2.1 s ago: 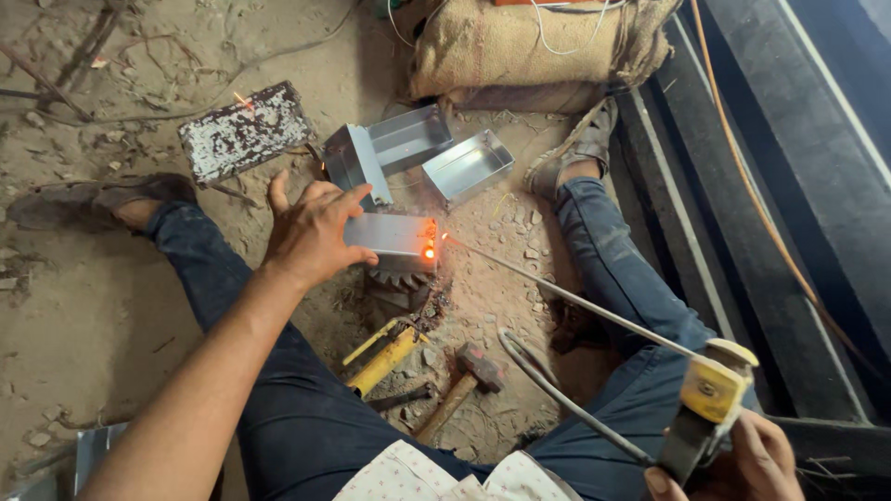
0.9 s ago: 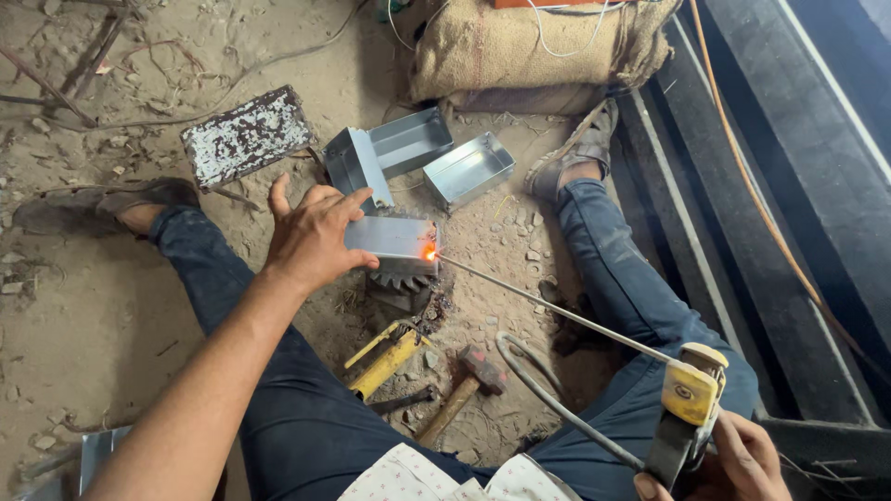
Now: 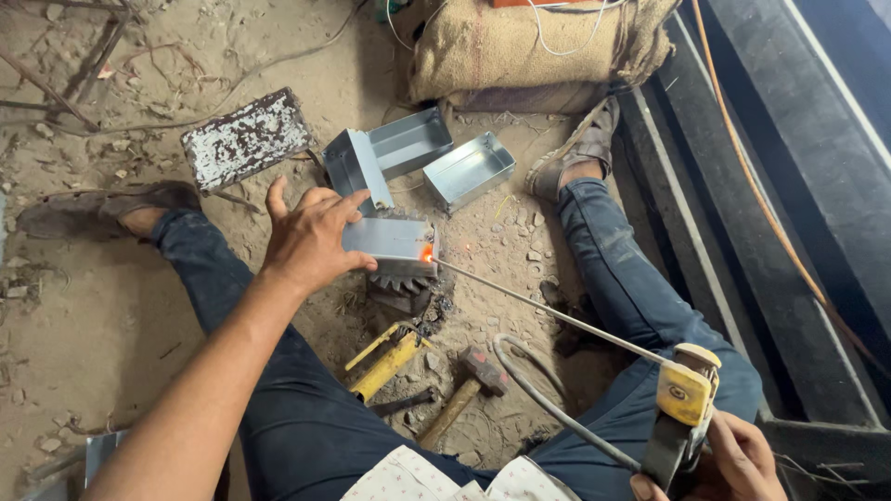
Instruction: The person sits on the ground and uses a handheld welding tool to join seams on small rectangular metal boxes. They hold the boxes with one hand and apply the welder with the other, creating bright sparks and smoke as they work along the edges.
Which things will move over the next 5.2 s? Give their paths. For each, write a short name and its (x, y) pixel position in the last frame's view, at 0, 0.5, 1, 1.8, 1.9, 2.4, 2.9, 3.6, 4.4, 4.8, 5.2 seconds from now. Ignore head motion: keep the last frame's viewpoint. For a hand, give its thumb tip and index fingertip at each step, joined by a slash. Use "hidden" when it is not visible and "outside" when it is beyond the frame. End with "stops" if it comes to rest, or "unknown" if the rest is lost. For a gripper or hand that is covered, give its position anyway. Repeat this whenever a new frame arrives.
yellow and black welding electrode holder with rod: (679, 417) (705, 418) (674, 416) (695, 420) (689, 422) (681, 421) (677, 422) (712, 406) (674, 376) (676, 377) (687, 379)
left hand: (375, 268)/(366, 193) (375, 268)/(367, 194) (372, 272)/(363, 196) (372, 268)/(363, 196) (371, 269)/(364, 198) (372, 271)/(364, 196) (368, 268)/(368, 199) (374, 270)/(367, 200) (380, 285)/(377, 247) (379, 243)/(373, 231) (374, 208)/(371, 208)
right hand: (653, 463)/(708, 407) (681, 450)/(698, 410) (650, 472)/(701, 413) (713, 455)/(716, 418) (723, 447)/(713, 415) (661, 466)/(707, 415) (659, 469)/(705, 423) (661, 450)/(703, 398) (654, 417)/(659, 376) (654, 420)/(664, 379) (665, 423)/(672, 377)

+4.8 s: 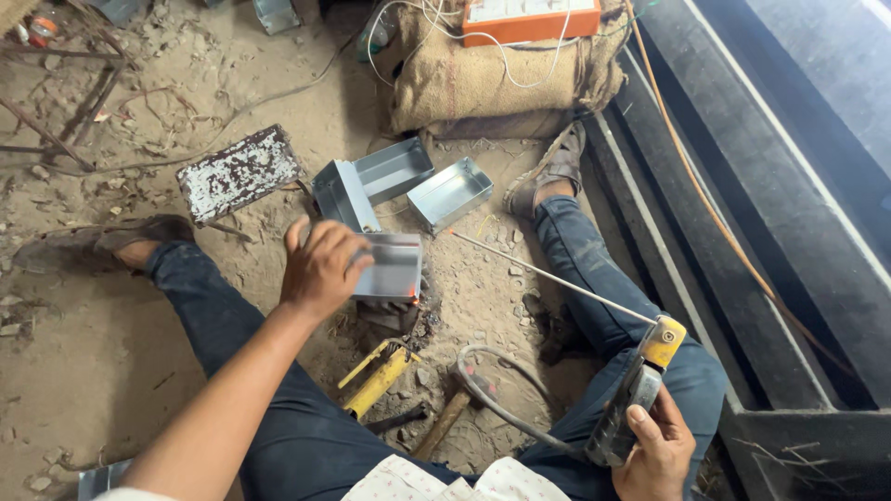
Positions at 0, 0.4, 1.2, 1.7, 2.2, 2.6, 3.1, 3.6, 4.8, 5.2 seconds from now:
yellow and black welding electrode holder with rod: (650, 369) (660, 370) (629, 336) (526, 287) (486, 251) (489, 263) (495, 260) (463, 258) (565, 303) (625, 341)
rectangular sheet-metal box: (376, 264) (369, 258) (354, 251) stops
dark work glove: (554, 331) (554, 331) (554, 331) (539, 315) (531, 307) (545, 326) (532, 325) (488, 347) (522, 331) (578, 371)
left hand: (370, 258)/(363, 247) (364, 226)/(361, 225) (369, 283)/(360, 268) (518, 368)/(509, 331) (472, 347)/(475, 308) (466, 353)/(475, 320) (467, 348)/(481, 315) (442, 342)/(456, 322) (525, 397)/(536, 357) (570, 443)/(570, 410)
right hand: (633, 410)/(640, 372) (643, 412)/(648, 370) (604, 386)/(631, 338) (521, 334)/(522, 291) (538, 347)/(535, 339) (562, 307)/(566, 305) (572, 293)/(578, 269) (501, 340)/(498, 305) (551, 373)/(554, 328) (563, 437)/(618, 343)

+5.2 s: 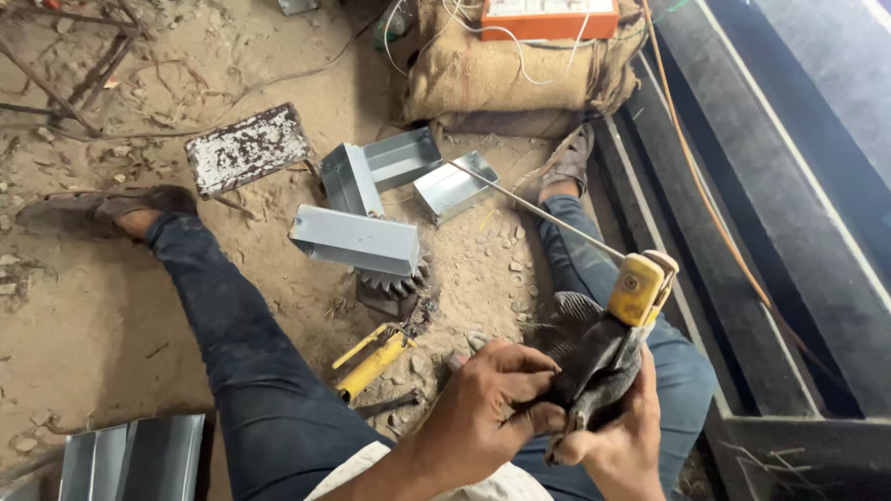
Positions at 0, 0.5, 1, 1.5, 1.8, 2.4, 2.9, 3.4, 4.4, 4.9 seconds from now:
yellow and black welding electrode holder with rod: (622, 327) (635, 341) (633, 380) (624, 391) (620, 386) (615, 385) (621, 388) (615, 386) (611, 386) (624, 384)
rectangular sheet-metal box: (355, 241) (355, 241) (355, 241) (360, 210) stops
dark work glove: (574, 355) (581, 359) (582, 393) (571, 401) (569, 396) (566, 399) (569, 397) (566, 397) (561, 399) (568, 395)
left hand: (561, 420)/(563, 390) (534, 442)/(541, 399) (367, 280)/(362, 237) (361, 278)/(363, 233) (357, 280)/(362, 233) (353, 283)/(361, 234) (354, 286)/(361, 234) (352, 283)/(361, 233) stops
right hand: (554, 416)/(614, 330) (571, 399)/(615, 343) (578, 439)/(620, 367) (578, 445)/(622, 371) (572, 441)/(611, 368) (568, 443)/(609, 369) (569, 443)/(608, 368) (566, 438)/(604, 367) (565, 437)/(601, 359) (567, 434)/(608, 365)

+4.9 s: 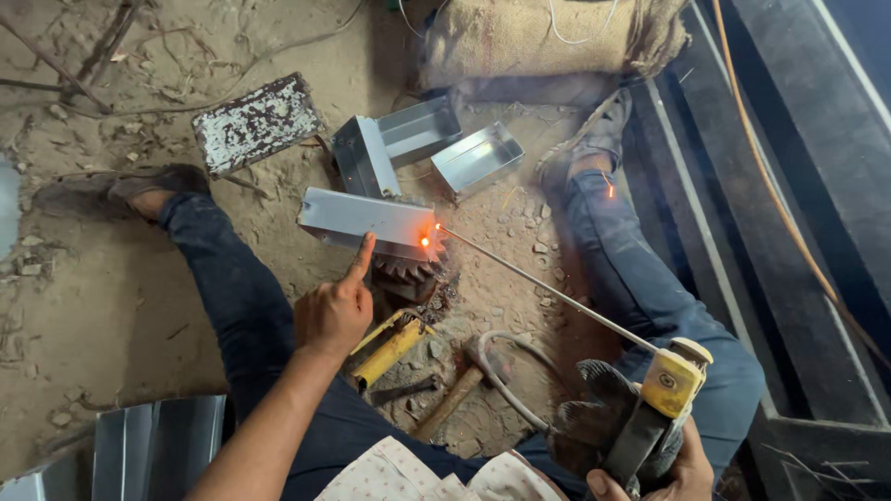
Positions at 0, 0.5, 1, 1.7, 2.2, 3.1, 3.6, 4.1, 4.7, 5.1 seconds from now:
yellow and black welding electrode holder with rod: (660, 412) (649, 411) (644, 415) (650, 403) (641, 396) (660, 404) (635, 389) (637, 388) (638, 390) (653, 396)
dark work glove: (594, 417) (587, 419) (582, 425) (587, 413) (581, 409) (591, 410) (577, 401) (578, 401) (578, 404) (589, 403)
right hand: (592, 463)/(641, 387) (588, 468)/(635, 391) (585, 474)/(630, 387) (586, 459)/(635, 383) (585, 457)/(629, 380) (588, 446)/(639, 385) (579, 449)/(622, 373) (577, 447)/(617, 365) (585, 451)/(627, 376) (587, 446)/(637, 377)

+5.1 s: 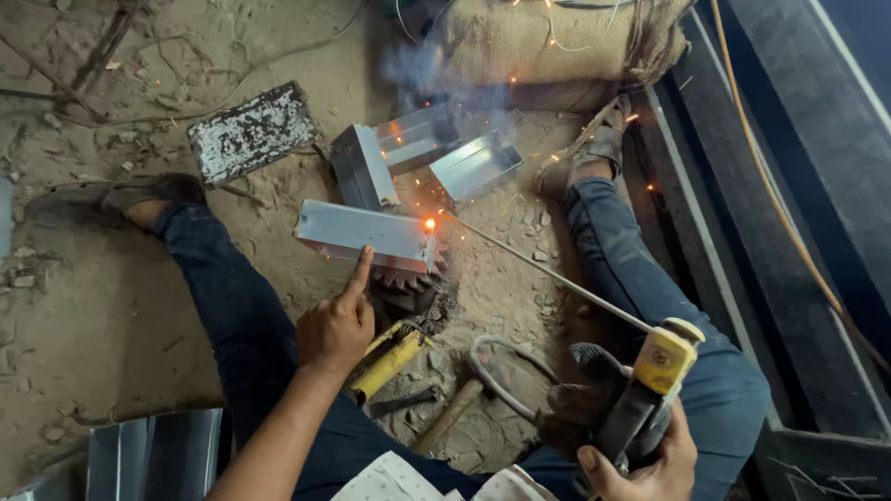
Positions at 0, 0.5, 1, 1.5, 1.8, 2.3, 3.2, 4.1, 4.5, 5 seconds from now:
yellow and black welding electrode holder with rod: (650, 392) (640, 389) (669, 380) (626, 364) (621, 353) (626, 310) (632, 297) (632, 309) (666, 332) (668, 342)
rectangular sheet-metal box: (363, 235) (361, 234) (364, 238) (361, 251) (359, 251) (359, 251) (359, 251) (368, 243) (395, 216) (427, 134)
dark work glove: (588, 402) (582, 404) (596, 389) (571, 384) (566, 376) (565, 354) (563, 346) (559, 354) (582, 361) (589, 370)
left hand: (359, 300)/(365, 246) (365, 302)/(369, 245) (367, 302)/(368, 248) (372, 305)/(367, 251) (380, 314)/(367, 263) (406, 336)/(404, 306) (408, 349)/(411, 339) (361, 253)/(362, 231) (386, 183)/(384, 183) (429, 155)/(426, 131)
right hand: (587, 445)/(634, 374) (583, 446)/(624, 366) (606, 427)/(644, 368) (578, 416)/(608, 361) (573, 403)/(601, 348) (588, 348)/(593, 314) (599, 340)/(588, 306) (610, 362)/(591, 314) (639, 376)/(633, 325) (627, 387)/(648, 339)

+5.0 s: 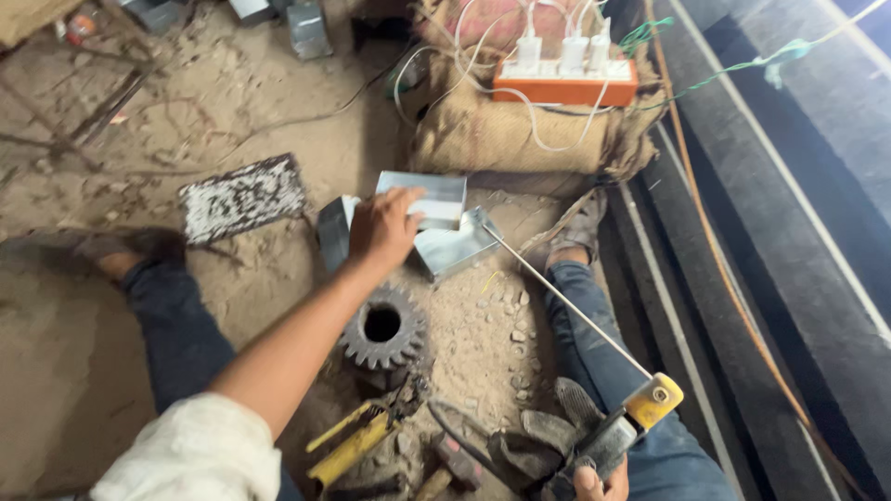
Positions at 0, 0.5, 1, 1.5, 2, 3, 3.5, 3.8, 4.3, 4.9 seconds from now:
yellow and black welding electrode holder with rod: (626, 422) (583, 380) (555, 376) (589, 326) (579, 315) (582, 332) (558, 329) (554, 327) (558, 347) (545, 346)
dark work glove: (550, 443) (524, 412) (500, 412) (529, 345) (525, 352) (522, 382) (514, 388) (509, 386) (507, 405) (498, 408)
left hand: (421, 216)/(420, 195) (380, 414)/(380, 394) (365, 391)/(368, 376) (373, 396)/(375, 385) (369, 406)/(374, 397) (332, 391)/(338, 379) (332, 394)/(336, 382) (336, 395)/(340, 383) (343, 395)/(347, 385) (347, 395)/(349, 386)
right hand: (585, 464)/(608, 416) (547, 437)/(564, 377) (522, 431)/(538, 371) (557, 353)/(575, 297) (550, 368)/(571, 320) (577, 366)/(540, 348) (585, 362)/(535, 360) (567, 370)/(521, 363) (573, 384)/(529, 365) (570, 379)/(503, 353)

